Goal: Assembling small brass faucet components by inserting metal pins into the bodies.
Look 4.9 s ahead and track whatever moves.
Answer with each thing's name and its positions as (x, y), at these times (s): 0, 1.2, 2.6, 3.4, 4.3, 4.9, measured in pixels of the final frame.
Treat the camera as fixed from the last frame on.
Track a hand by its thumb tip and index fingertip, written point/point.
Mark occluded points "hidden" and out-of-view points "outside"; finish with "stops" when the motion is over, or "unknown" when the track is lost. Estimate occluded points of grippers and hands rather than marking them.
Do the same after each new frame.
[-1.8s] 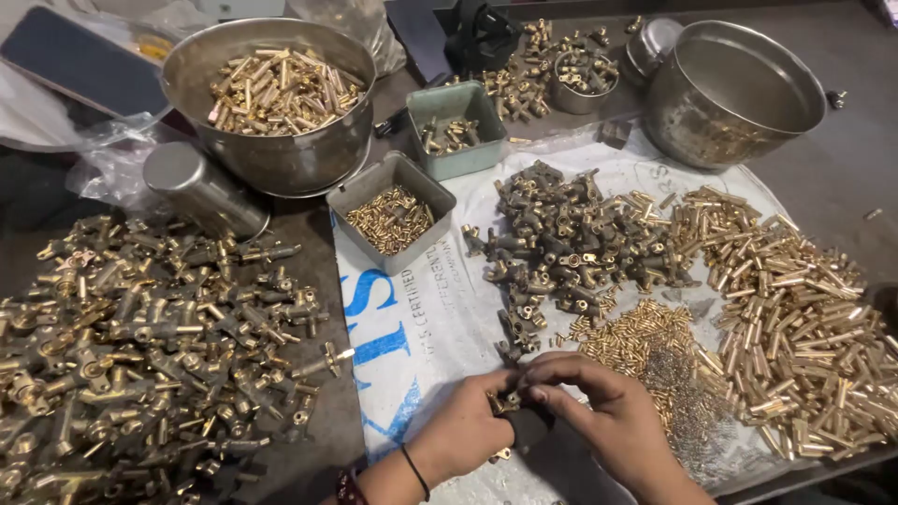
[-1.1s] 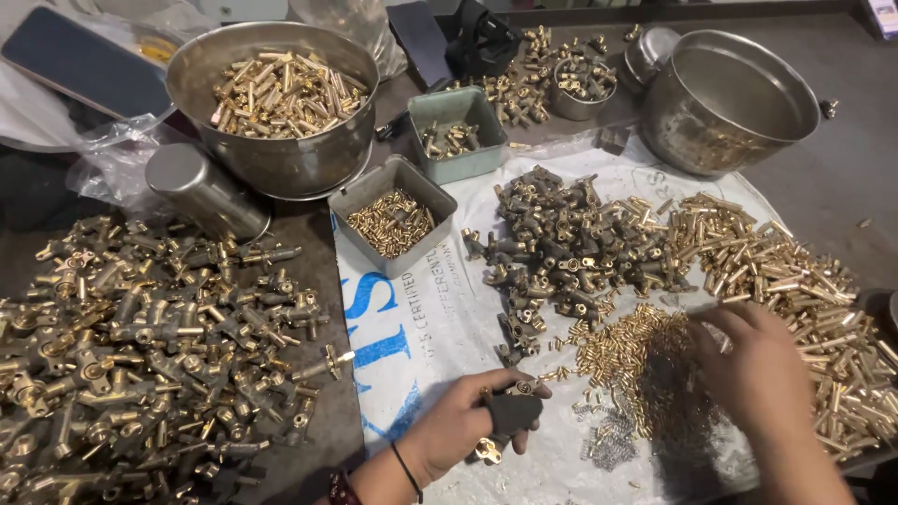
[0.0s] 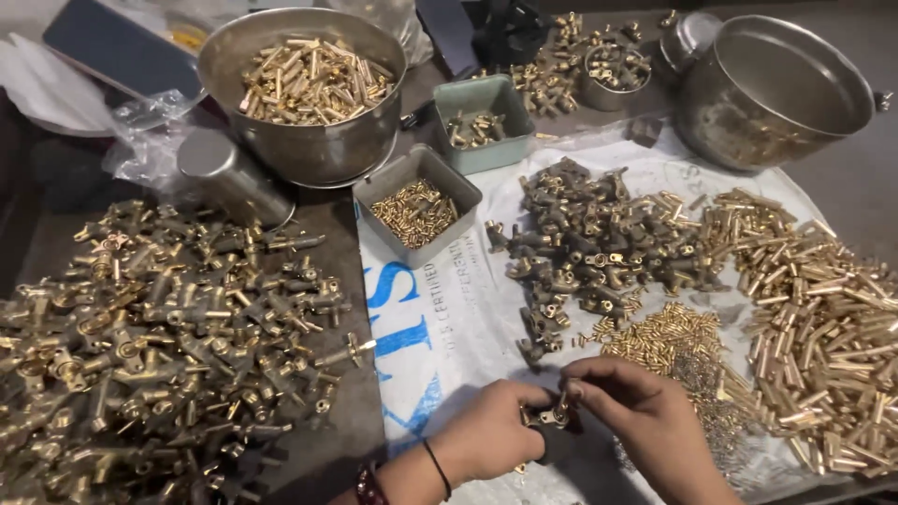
brass faucet body: hidden (506, 455) (499, 445) (489, 433) hidden hidden
brass faucet body: (550, 417) (541, 415) (523, 393) (518, 389) (525, 412) (530, 430)
left hand: (554, 439)/(563, 417) (547, 381)/(561, 411) (516, 368)/(536, 386) (508, 362)/(524, 374) (476, 383)/(489, 310) (538, 392)/(549, 402)
right hand: (582, 390)/(570, 374) (587, 349)/(585, 331) (564, 402)/(568, 383) (548, 414)/(559, 401) (612, 326)/(607, 301) (618, 373)/(613, 344)

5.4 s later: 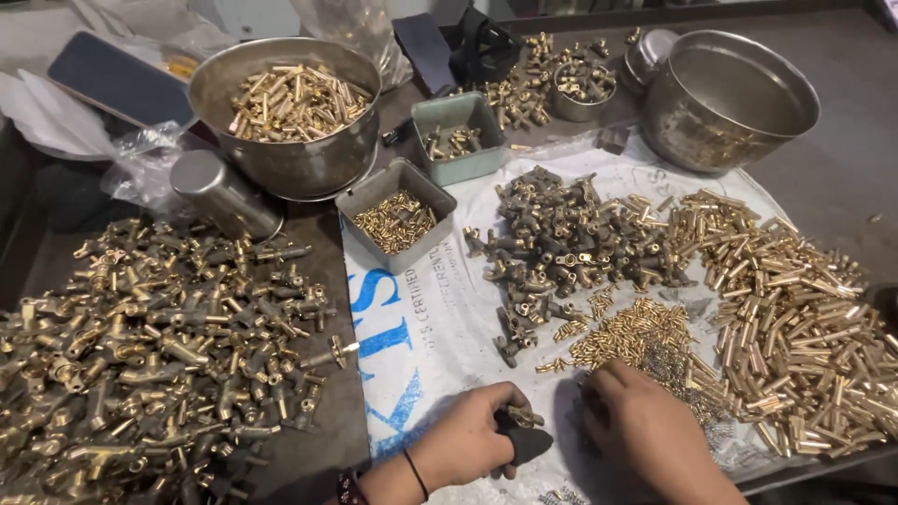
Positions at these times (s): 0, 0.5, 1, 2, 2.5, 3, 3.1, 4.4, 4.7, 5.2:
brass faucet body: (522, 417) (517, 401) (513, 416) (521, 407) (520, 416) (518, 447) (505, 434) (503, 403) (504, 408) (510, 415)
left hand: (533, 440)/(530, 421) (531, 426)/(547, 405) (532, 441)/(527, 430) (522, 436)/(536, 425) (524, 445)/(535, 431) (529, 416)/(526, 449) (514, 405)/(519, 442) (493, 374)/(513, 398) (496, 383)/(516, 402) (509, 378)/(529, 422)
right hand: (586, 412)/(593, 388) (587, 406)/(573, 381) (535, 419)/(538, 406) (570, 390)/(563, 367) (546, 410)/(548, 395) (542, 432)/(539, 395) (571, 379)/(568, 353) (522, 418)/(525, 400) (525, 418)/(525, 401) (548, 361)/(551, 344)

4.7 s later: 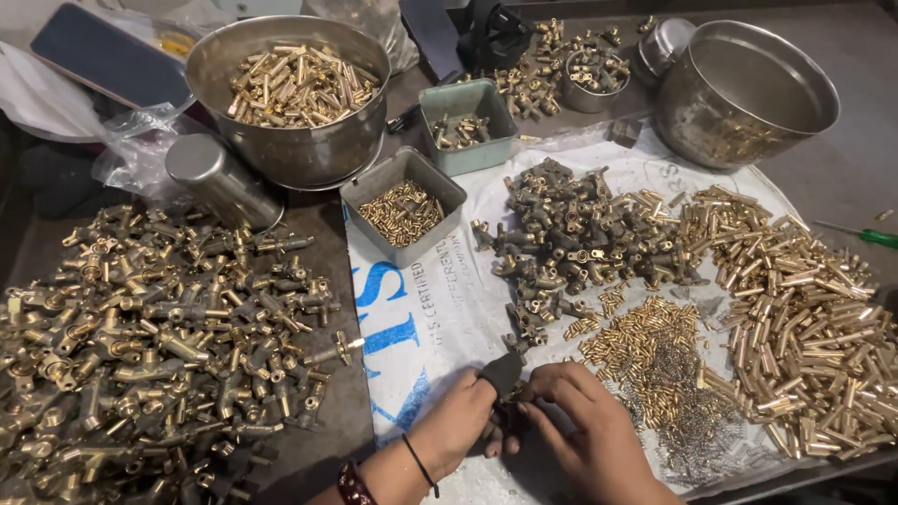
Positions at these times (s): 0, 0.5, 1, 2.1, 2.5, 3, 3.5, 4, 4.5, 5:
brass faucet body: (511, 403) (519, 410) hidden (514, 401) (522, 395) (523, 391) (526, 398) (531, 407) stops
left hand: (503, 377)/(522, 396) (519, 372)/(539, 417) (542, 408)/(542, 438) (537, 417)/(550, 427) (533, 427)/(552, 404) (522, 421)/(548, 395) (527, 425)/(561, 406) (537, 432)/(552, 425) (547, 432)/(551, 434) (546, 434)/(554, 433)
right hand: (534, 413)/(534, 396) (557, 356)/(560, 338) (582, 331)/(584, 308) (590, 375)/(583, 352) (568, 387)/(558, 356) (583, 385)/(580, 363) (601, 362)/(607, 335) (635, 360)/(634, 342) (652, 377)/(661, 360) (623, 458)/(597, 444)

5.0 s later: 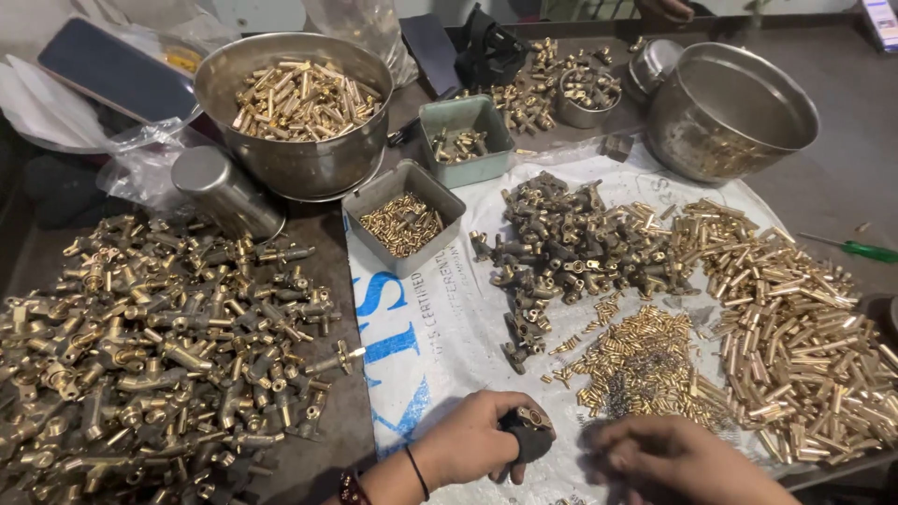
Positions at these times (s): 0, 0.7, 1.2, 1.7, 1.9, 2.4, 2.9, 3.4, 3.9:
brass faucet body: (532, 418) (532, 422) (530, 416) (508, 391) (512, 392) (516, 411) (507, 390) (515, 403) (518, 396)
left hand: (542, 441)/(549, 441) (543, 442)/(554, 436) (534, 440)/(553, 434) (518, 410)/(526, 397) (512, 419)/(529, 407) (519, 438)/(539, 417) (518, 412)/(536, 404) (534, 421)/(542, 413) (519, 423)/(541, 412)
right hand: (616, 465)/(591, 452) (560, 379)/(556, 340) (599, 467)/(590, 442) (627, 380)/(623, 356) (608, 349)/(604, 335) (540, 399)/(540, 383) (677, 302)/(674, 288) (703, 289)/(727, 277) (652, 323)/(651, 303)

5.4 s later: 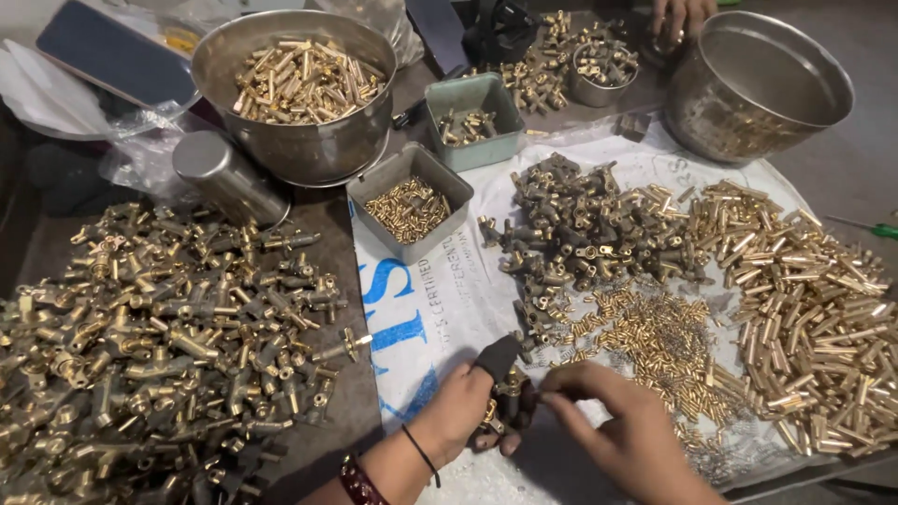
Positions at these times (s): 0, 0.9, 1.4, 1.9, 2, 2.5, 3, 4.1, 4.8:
brass faucet body: (507, 393) (496, 441) (501, 447) (506, 449) (504, 450) (507, 454) hidden hidden (485, 428)
brass spindle pin: hidden hidden hidden hidden hidden hidden (595, 370) (538, 403) hidden
left hand: (500, 362)/(523, 397) (534, 399)/(534, 427) (540, 416)/(548, 413) (532, 422)/(546, 402) (536, 421)/(548, 404) (548, 420)/(549, 414) (549, 423)/(552, 415) (540, 427)/(547, 419) (514, 354)/(527, 406)
right hand: (556, 406)/(550, 383) (542, 351)/(548, 333) (571, 294)/(570, 284) (544, 401)/(545, 378) (548, 405)/(552, 385) (722, 284)/(739, 279) (604, 383)/(598, 371) (556, 405)/(554, 393) (584, 312)/(577, 298)

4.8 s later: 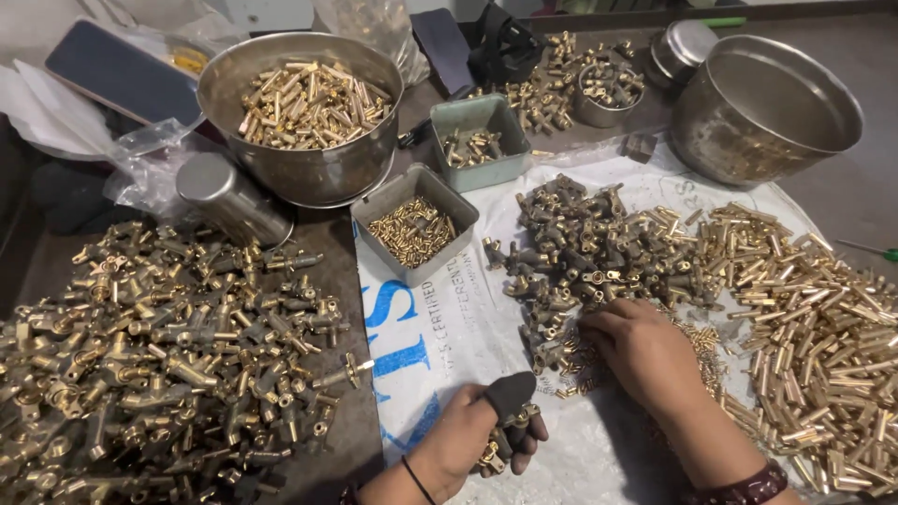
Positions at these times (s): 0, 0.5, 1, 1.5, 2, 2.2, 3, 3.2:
brass faucet body: (522, 418) (524, 425) (523, 429) (509, 419) (509, 423) (507, 430) hidden hidden
left hand: (522, 381)/(534, 435) (526, 391)/(539, 437) (528, 394)/(541, 437) (504, 384)/(521, 400) (513, 380)/(525, 416) (519, 389)/(529, 424) (285, 361)/(280, 314) (182, 415)/(154, 347)
right hand: (593, 336)/(585, 322) (579, 335)/(579, 323) (589, 337)/(589, 323) (544, 424)/(541, 406) (541, 426)/(538, 413) (539, 432)/(541, 415) (612, 445)/(612, 431) (631, 458)/(638, 451)

